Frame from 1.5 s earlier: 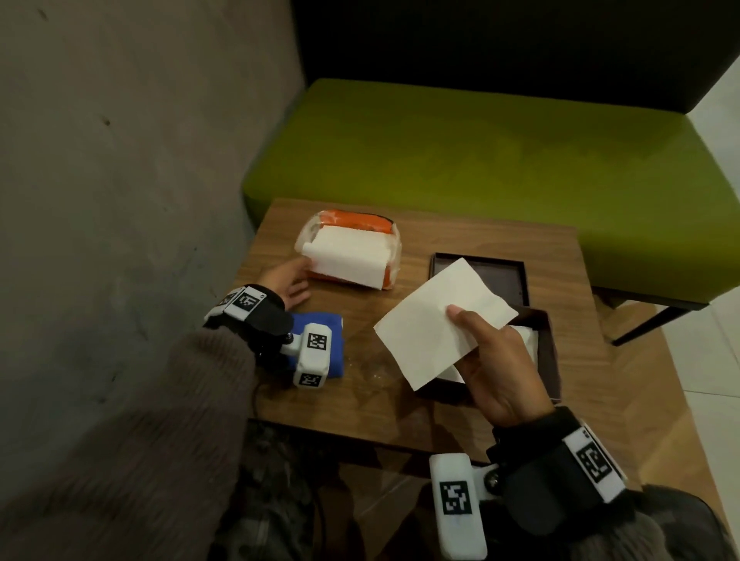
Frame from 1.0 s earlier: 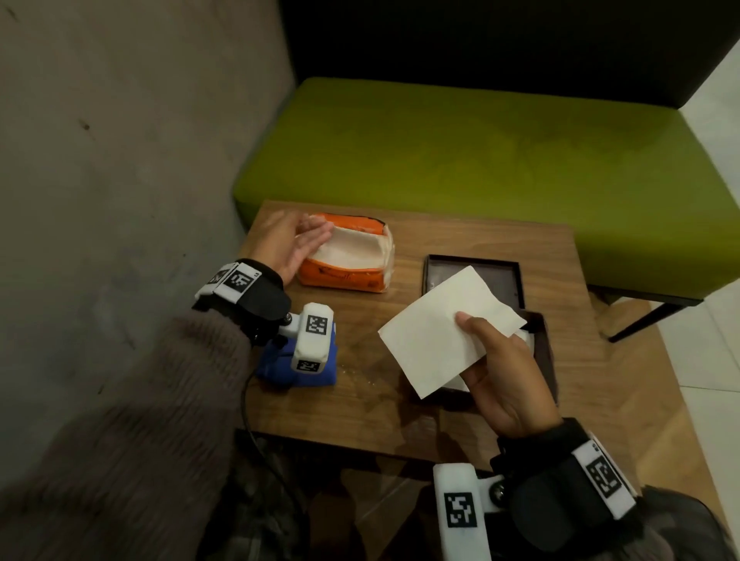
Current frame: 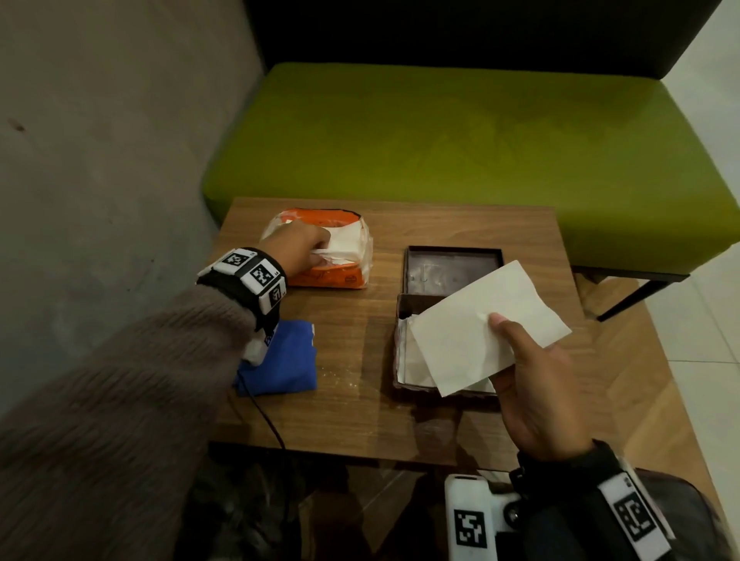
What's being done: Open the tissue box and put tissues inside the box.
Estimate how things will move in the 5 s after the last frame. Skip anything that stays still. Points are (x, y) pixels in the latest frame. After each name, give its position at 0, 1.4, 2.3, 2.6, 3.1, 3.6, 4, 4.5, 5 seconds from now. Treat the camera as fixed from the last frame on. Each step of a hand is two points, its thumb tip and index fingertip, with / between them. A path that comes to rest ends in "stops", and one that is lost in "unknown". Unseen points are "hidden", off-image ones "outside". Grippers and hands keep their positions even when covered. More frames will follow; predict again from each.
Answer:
single white tissue: (486, 326) (435, 381) hidden hidden hidden hidden hidden hidden hidden
stack of white tissues: (338, 242) (362, 311) (406, 417) (437, 422) (430, 494) (431, 480) (422, 479) (422, 453) (472, 379)
left hand: (323, 261)/(318, 253) (322, 277)/(346, 260) (381, 336)/(386, 310) (461, 484)/(454, 427) (423, 427)/(419, 418) (441, 456)/(414, 390) (419, 476)/(408, 407) (374, 397)/(372, 368) (410, 348)/(411, 324)
right hand: (496, 312)/(505, 300) (470, 356)/(455, 347) (461, 394)/(433, 382) (525, 377)/(434, 356) (434, 415)/(429, 391) (444, 398)/(436, 364) (443, 439)/(439, 395) (466, 400)/(460, 373) (513, 357)/(545, 301)

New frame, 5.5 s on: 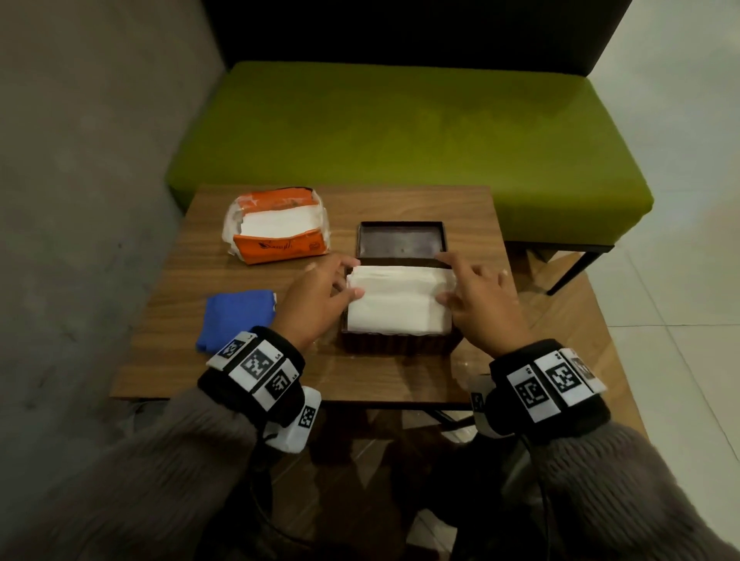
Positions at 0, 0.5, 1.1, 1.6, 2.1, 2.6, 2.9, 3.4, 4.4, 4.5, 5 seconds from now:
orange plastic tissue pack: (277, 226) (277, 226) (277, 226) (277, 226) (289, 225) (287, 222) (283, 223) (264, 237) stops
stack of white tissues: hidden hidden hidden (290, 220) (304, 222) (305, 220) (297, 205) (253, 179) (335, 343) (338, 347) (342, 361)
left hand: (363, 286)/(360, 262) (372, 292)/(366, 269) (366, 286)/(362, 270) (277, 226)/(280, 215) (282, 242)/(290, 225) (287, 231)/(288, 226) (278, 201)/(279, 189) (228, 165)/(226, 146) (285, 337)/(313, 304) (294, 331)/(318, 303) (329, 348)/(324, 317)
right hand: (442, 294)/(438, 250) (436, 290)/(437, 274) (431, 287)/(433, 264) (356, 346)/(361, 303) (362, 340)/(362, 300) (359, 332)/(362, 300) (358, 334)/(363, 300) (348, 321)/(365, 271) (358, 328)/(374, 294) (351, 341)/(387, 294) (378, 337)/(402, 281)

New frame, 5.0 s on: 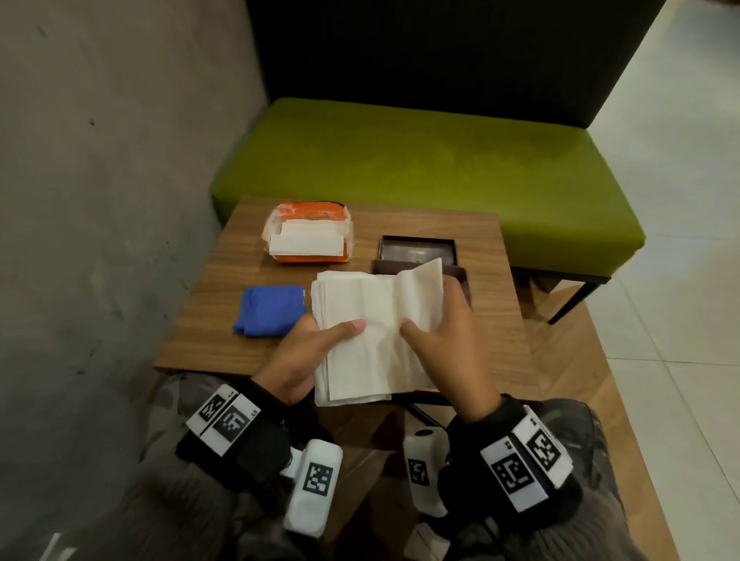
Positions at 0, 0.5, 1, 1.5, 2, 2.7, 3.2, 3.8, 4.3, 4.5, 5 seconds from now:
stack of white tissues: (370, 334) (365, 339) (389, 350) (379, 359) (379, 310) (376, 337) (359, 315) (376, 351) (392, 334) (398, 326) (410, 282)
left hand: (361, 321)/(357, 298) (329, 284)/(374, 295) (401, 328)/(396, 306) (406, 336)/(400, 313) (356, 318)/(358, 297) (359, 303)/(354, 294) (353, 298)/(352, 279) (391, 322)/(379, 300) (377, 320)/(384, 308) (394, 317)/(386, 298) (378, 262)/(367, 251)
right hand: (403, 314)/(424, 271) (358, 332)/(366, 311) (422, 284)/(385, 295) (390, 302)/(377, 299) (410, 314)/(420, 299) (396, 331)/(403, 302) (410, 305)/(400, 303) (373, 336)/(379, 308) (400, 327)/(393, 304) (403, 326)/(399, 301) (453, 282)/(460, 270)

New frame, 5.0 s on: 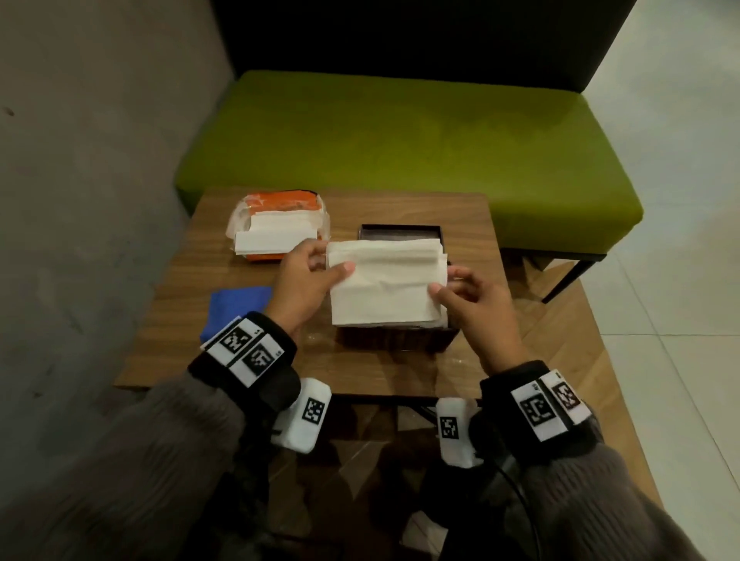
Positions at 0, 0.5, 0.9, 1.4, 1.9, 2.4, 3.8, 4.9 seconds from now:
orange plastic tissue pack: (279, 224) (279, 224) (279, 224) (279, 224) (279, 224) (279, 224) (288, 226) (262, 230)
stack of white tissues: (387, 282) (397, 297) stops
stack of white tissues: (277, 231) (277, 231) (277, 231) (277, 231) (277, 231) (277, 231) (304, 221) (274, 152)
left hand: (351, 262)/(338, 250) (369, 271)/(360, 262) (370, 292)/(371, 276) (376, 317)/(371, 308) (279, 277)/(290, 219) (256, 190)/(267, 179) (281, 229)/(289, 225) (247, 154)/(242, 149)
right hand: (435, 282)/(442, 268) (440, 299)/(445, 298) (421, 299)/(420, 277) (372, 322)/(388, 298) (380, 323)/(373, 298) (379, 321)/(373, 297) (378, 321)/(390, 332) (377, 326)/(374, 299)

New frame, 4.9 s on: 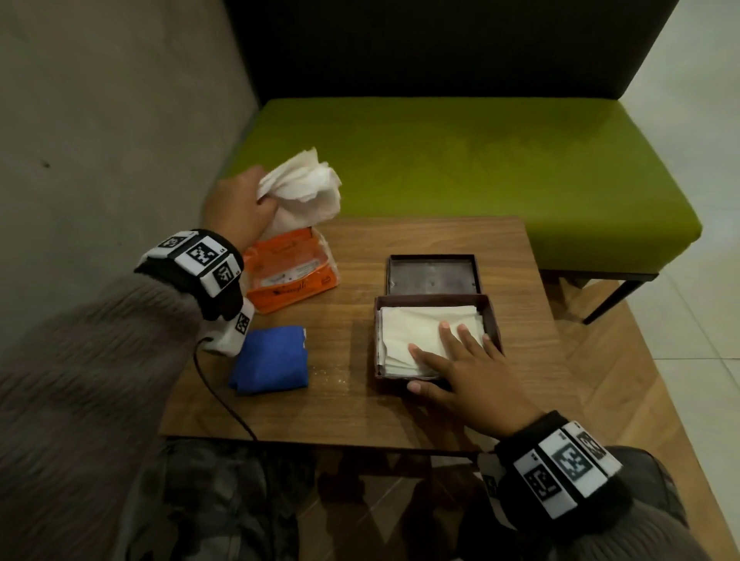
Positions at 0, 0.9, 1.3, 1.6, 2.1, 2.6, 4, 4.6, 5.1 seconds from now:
stack of white tissues: (301, 192) (391, 499) (384, 514) (396, 560) outside (421, 557) (418, 403) (440, 343) (447, 341)
left hand: (273, 195)/(268, 189) (385, 439)/(394, 414) (355, 433)/(381, 411) (408, 478)/(411, 431) (423, 521)/(416, 469) (392, 467)/(390, 434) (381, 376)/(379, 354) (398, 337)/(381, 353) (425, 355)/(431, 329)
right hand: (417, 385)/(408, 341) (403, 437)/(397, 407) (432, 445)/(408, 415) (425, 448)/(391, 416) (426, 484)/(428, 458) (442, 477)/(432, 446) (475, 403)/(474, 383) (484, 323)/(492, 304) (461, 370)/(466, 367)

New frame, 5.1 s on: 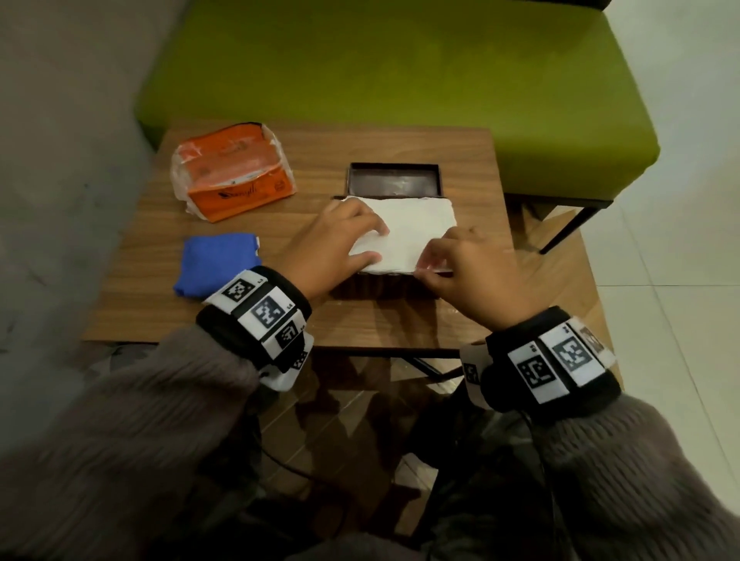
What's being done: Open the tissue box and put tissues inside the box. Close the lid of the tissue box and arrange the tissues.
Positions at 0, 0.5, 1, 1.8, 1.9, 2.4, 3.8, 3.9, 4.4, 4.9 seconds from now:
stack of white tissues: (401, 234) (388, 233) (416, 240) (385, 253) (385, 253) hidden hidden hidden (383, 178) (371, 232)
brown woven tissue box: (393, 257) (393, 257) (426, 239) (393, 268) (393, 268) (393, 268) (384, 261) (385, 260) (380, 209) (368, 248)
dark brown box lid: (394, 180) (394, 180) (394, 180) (361, 156) (358, 145) (384, 224) (383, 238) (384, 239) hidden hidden
left hand: (380, 254)/(387, 228) (363, 250)/(367, 223) (335, 207)/(348, 186) (321, 173)/(329, 161) (319, 157)/(323, 142) (317, 167)/(322, 176) (325, 179)/(316, 215) (332, 187)/(335, 222) (333, 233)/(307, 192) (332, 220)/(334, 205)
right hand: (415, 265)/(420, 264) (393, 253)/(391, 227) (403, 282)/(405, 242) (371, 295)/(367, 265) (363, 296)/(362, 266) (462, 201)/(463, 179) (424, 204)/(454, 204) (423, 203)/(439, 227) (408, 237)/(459, 190) (368, 271)/(428, 193)

